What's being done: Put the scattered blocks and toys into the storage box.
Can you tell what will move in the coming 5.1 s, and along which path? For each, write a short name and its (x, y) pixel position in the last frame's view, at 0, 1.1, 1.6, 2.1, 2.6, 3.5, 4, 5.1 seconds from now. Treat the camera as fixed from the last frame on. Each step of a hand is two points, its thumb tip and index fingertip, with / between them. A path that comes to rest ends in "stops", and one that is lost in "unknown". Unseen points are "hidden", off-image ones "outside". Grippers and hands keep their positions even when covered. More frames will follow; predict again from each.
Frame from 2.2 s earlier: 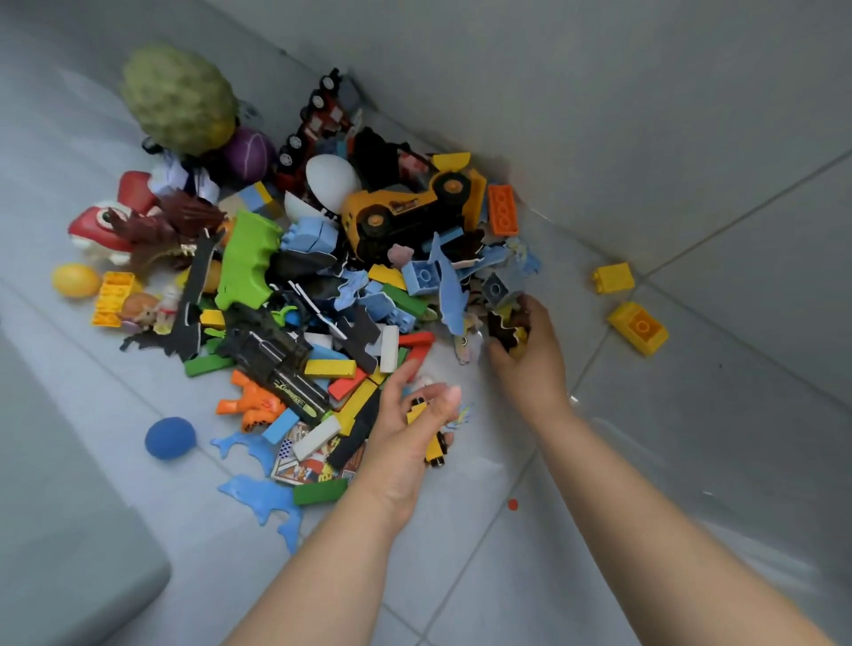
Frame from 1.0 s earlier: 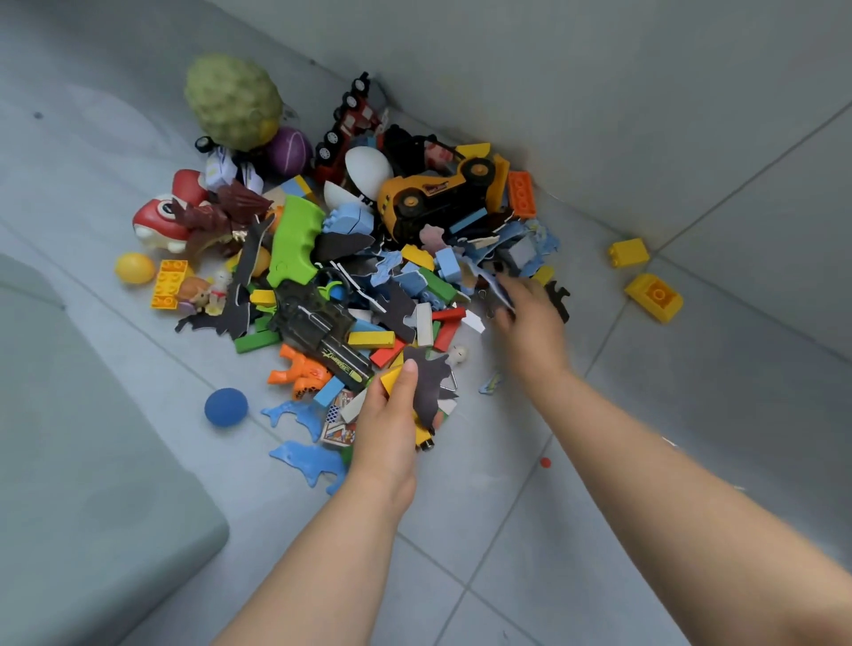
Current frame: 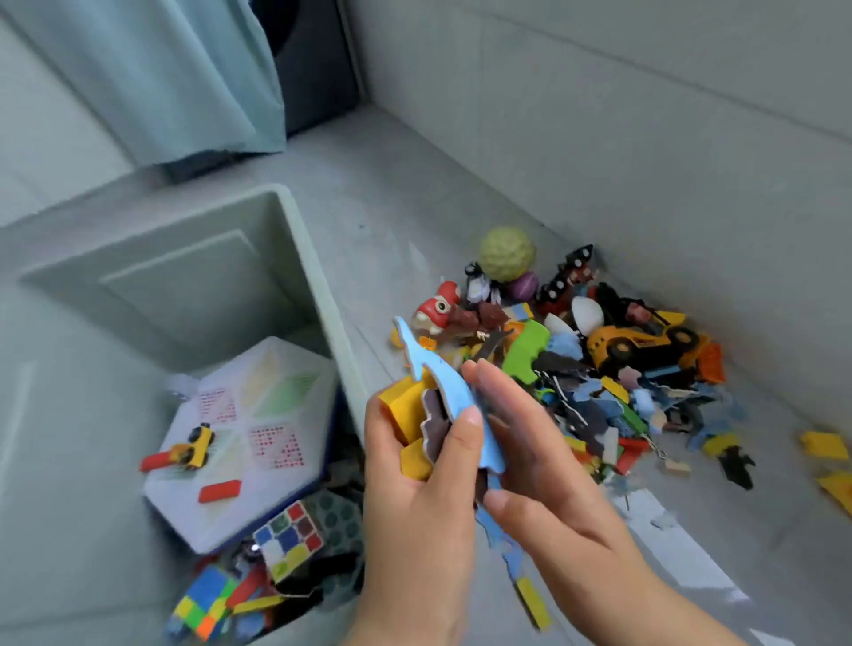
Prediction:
curved yellow brick: (839, 490) (839, 490) (802, 476) (704, 514) (689, 535) (628, 528) (613, 525) (595, 557)
square yellow brick: (824, 445) (824, 445) (824, 445) (803, 446) (676, 551) (620, 547) (605, 543) (581, 571)
small tan wooden piece: (676, 468) (676, 468) (676, 468) (676, 468) (676, 468) (663, 466) (643, 496) (588, 539)
left hand: (488, 417)/(457, 374) (763, 611)/(747, 571) (721, 513)/(691, 480) (691, 466)/(698, 472) (663, 491)/(687, 502) (608, 487)/(632, 483) (579, 475)/(608, 479) (584, 519)/(584, 499)
right hand: (476, 502)/(461, 379) (832, 617)/(825, 572) (779, 478)/(789, 476) (815, 466)/(808, 433) (730, 466)/(753, 435) (658, 472)/(670, 440) (637, 501)/(638, 483) (626, 488)/(626, 465)

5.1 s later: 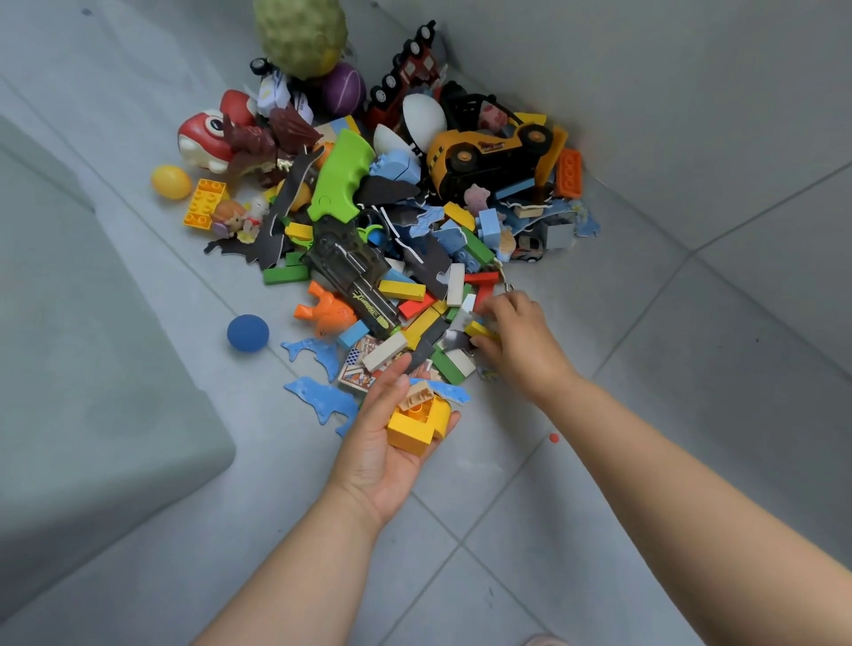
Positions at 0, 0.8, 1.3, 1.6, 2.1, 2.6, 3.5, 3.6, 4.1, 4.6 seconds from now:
printed card box: (367, 365) (367, 365) (367, 365) (367, 365) (367, 365) (367, 365) (382, 367) (382, 371) (396, 349) outside
curved yellow brick: (429, 414) (374, 457) outside hidden hidden hidden hidden hidden hidden hidden
square yellow brick: (410, 433) (354, 481) hidden hidden hidden hidden hidden hidden hidden hidden
small black animal cutout: (588, 283) (588, 283) hidden hidden hidden (535, 373) hidden hidden hidden hidden
black wooden block: hidden hidden hidden hidden hidden (406, 364) (406, 364) (398, 373) (376, 446) (376, 446)
small tan wooden piece: (415, 397) (361, 434) hidden hidden hidden hidden hidden hidden hidden hidden
bunch of wooden blocks and cutouts: (469, 330) (446, 348) (289, 337) outside hidden hidden hidden hidden hidden hidden
left hand: (414, 376)/(418, 352) (363, 413)/(371, 378) unknown
right hand: (476, 332)/(477, 307) (438, 366)/(459, 313) (253, 367)/(241, 288) outside (458, 411)/(426, 395) (531, 384)/(537, 357) (384, 404)/(415, 364) (384, 402)/(417, 360) (411, 379)/(399, 371) outside

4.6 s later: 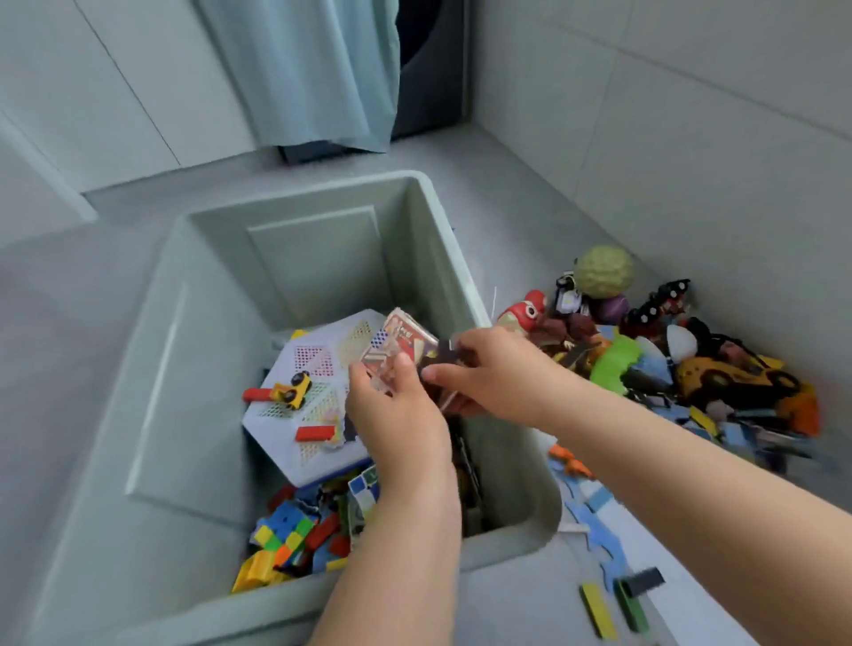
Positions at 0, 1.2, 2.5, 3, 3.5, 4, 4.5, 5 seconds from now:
printed card box: (402, 346) hidden (412, 411) stops
blue dolphin cutout: (602, 539) (602, 539) (602, 539) (602, 539) (602, 539) (624, 529) (589, 558) (607, 561)
green wooden block: (630, 606) (659, 570) (594, 571) (568, 575) (574, 572) (554, 558) (567, 563) (584, 567)
yellow wooden block: (598, 610) (598, 610) (598, 610) (618, 566) (577, 554) (556, 553) (559, 544) (574, 546)
white wooden block: hidden (594, 546) (609, 554) (582, 557) (579, 553) (577, 550) hidden hidden
black wooden block: (643, 582) (675, 582) (595, 549) (568, 554) (576, 538) (553, 526) hidden hidden
small tan wooden piece: outside outside outside (640, 603) (611, 552) (573, 527) hidden hidden
tiny fish cutout: (721, 578) (721, 578) (721, 578) (721, 578) (721, 578) (721, 578) (723, 576) (645, 466)
left hand: (392, 344)/(368, 342) (587, 540)/(579, 518) (572, 509)/(608, 523) (549, 508)/(584, 524) (552, 501)/(592, 515) (540, 495)/(573, 504) (552, 501)/(586, 505) (567, 503)/(602, 506)
right hand: (416, 370)/(446, 383) (657, 586)/(653, 560) (649, 575)/(660, 554) (627, 576)/(625, 559) (587, 564)/(596, 543) (626, 544)/(636, 521) (716, 574)/(720, 564) (643, 470)/(654, 459)

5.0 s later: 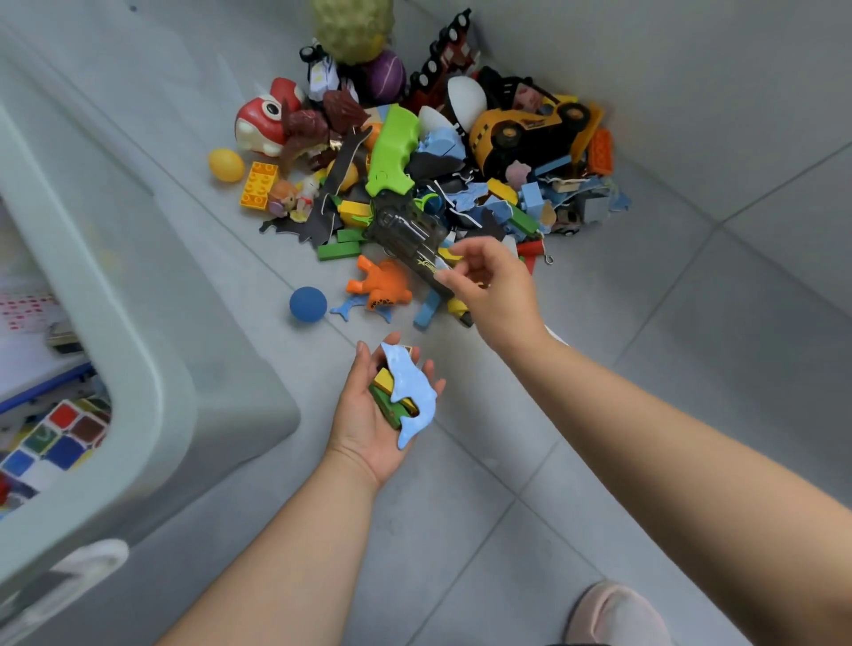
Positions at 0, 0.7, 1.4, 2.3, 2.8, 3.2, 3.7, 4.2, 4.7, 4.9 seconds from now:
orange toy construction truck: (532, 134) (532, 134) (532, 134) (532, 134) (515, 142) (555, 56) hidden outside (17, 403) (17, 403)
toy gun with green grip: (397, 208) (390, 219) outside (6, 183) stops
blue dolphin cutout: (413, 389) (403, 362) outside hidden hidden hidden hidden hidden hidden hidden
green wooden block: (387, 408) (389, 390) hidden hidden hidden hidden hidden hidden hidden hidden
yellow wooden block: (389, 385) (258, 299) outside hidden hidden hidden hidden hidden hidden hidden
left hand: (367, 344)/(406, 331) (396, 321)/(391, 305) outside (176, 36)/outside (537, 92)/(462, 87) (588, 80)/outside unknown
right hand: (437, 273)/(446, 254) (413, 282)/(433, 250) outside (305, 221)/(280, 189) (538, 155)/(528, 111) (581, 112)/(571, 57) unknown

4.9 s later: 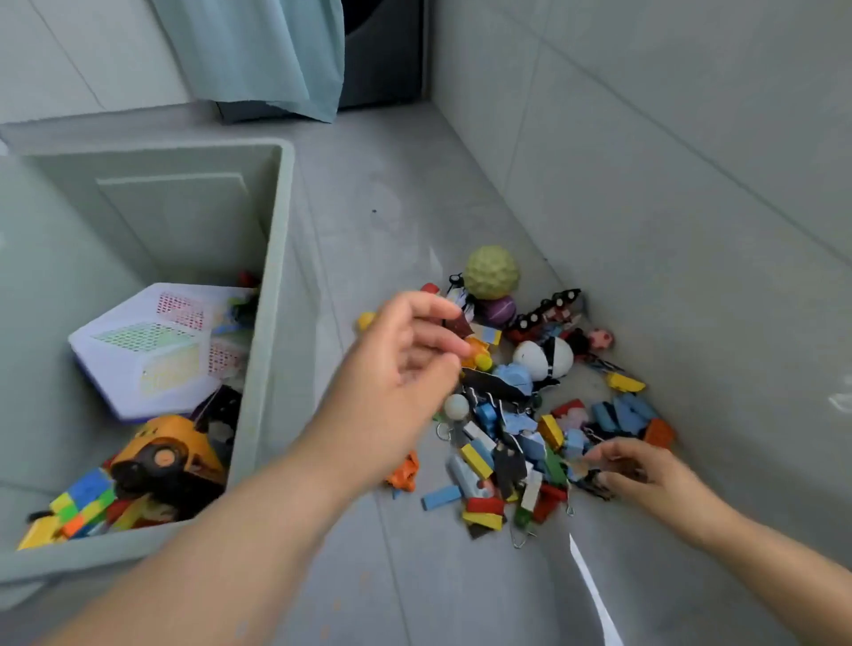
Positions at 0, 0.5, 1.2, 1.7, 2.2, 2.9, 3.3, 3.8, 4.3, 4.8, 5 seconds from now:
blue and yellow bricks: hidden (552, 428) (571, 420) (471, 287) (163, 373) hidden hidden hidden hidden hidden hidden
green wooden block: hidden hidden hidden (537, 585) (537, 585) (537, 585) (562, 524) (557, 528) (544, 518) (557, 510) (560, 505)
stack of sea animal cutouts: hidden hidden hidden hidden hidden (613, 462) (613, 462) (613, 462) (613, 462) (593, 459) (600, 445)
left hand: (457, 350)/(462, 313) (529, 463)/(500, 429) (535, 435)/(518, 428) (518, 299)/(499, 283) (198, 393)/(174, 381) (553, 510)/(549, 468) (541, 473)/(543, 473) (554, 487)/(571, 501) (526, 470)/(552, 484) (527, 461)/(554, 473) (530, 454)/(554, 464)
right hand: (594, 481)/(582, 468) (531, 462)/(543, 416) (562, 440)/(580, 405) (473, 368)/(516, 270) (204, 411)/(177, 359) (567, 607)/(565, 530) (544, 540)/(542, 530) outside (609, 484)/(626, 448) (596, 493)/(609, 449) (612, 491)/(620, 454)

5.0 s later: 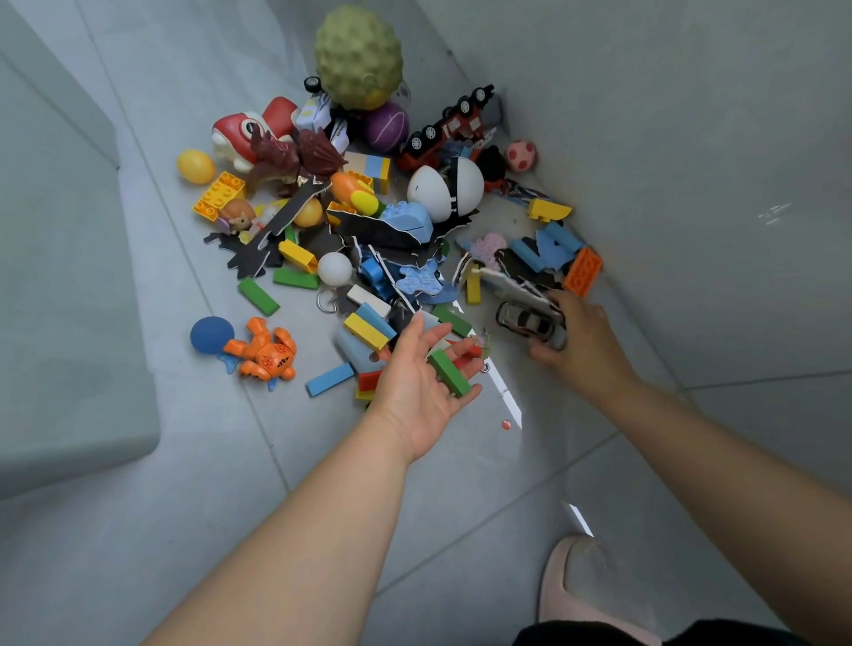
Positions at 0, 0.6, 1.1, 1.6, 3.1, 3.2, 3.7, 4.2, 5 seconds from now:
white capsule ball with black band: (446, 189) (446, 189) (446, 189) (446, 189) (456, 176) (432, 170) outside outside hidden
small silver toy car: (528, 321) (428, 311) (321, 250) hidden hidden hidden hidden hidden hidden
stack of sea animal cutouts: (516, 289) (418, 272) (334, 209) outside hidden hidden hidden hidden hidden
left hand: (425, 312)/(459, 320) (447, 261)/(434, 237) (401, 221)/(395, 136) outside (438, 198)/(382, 162) (461, 175)/(402, 123) unknown
right hand: (529, 339)/(539, 297) (513, 244)/(515, 240) (341, 307)/(416, 119) outside (436, 205)/(446, 181) (416, 216)/(427, 133) outside outside (354, 93)/outside

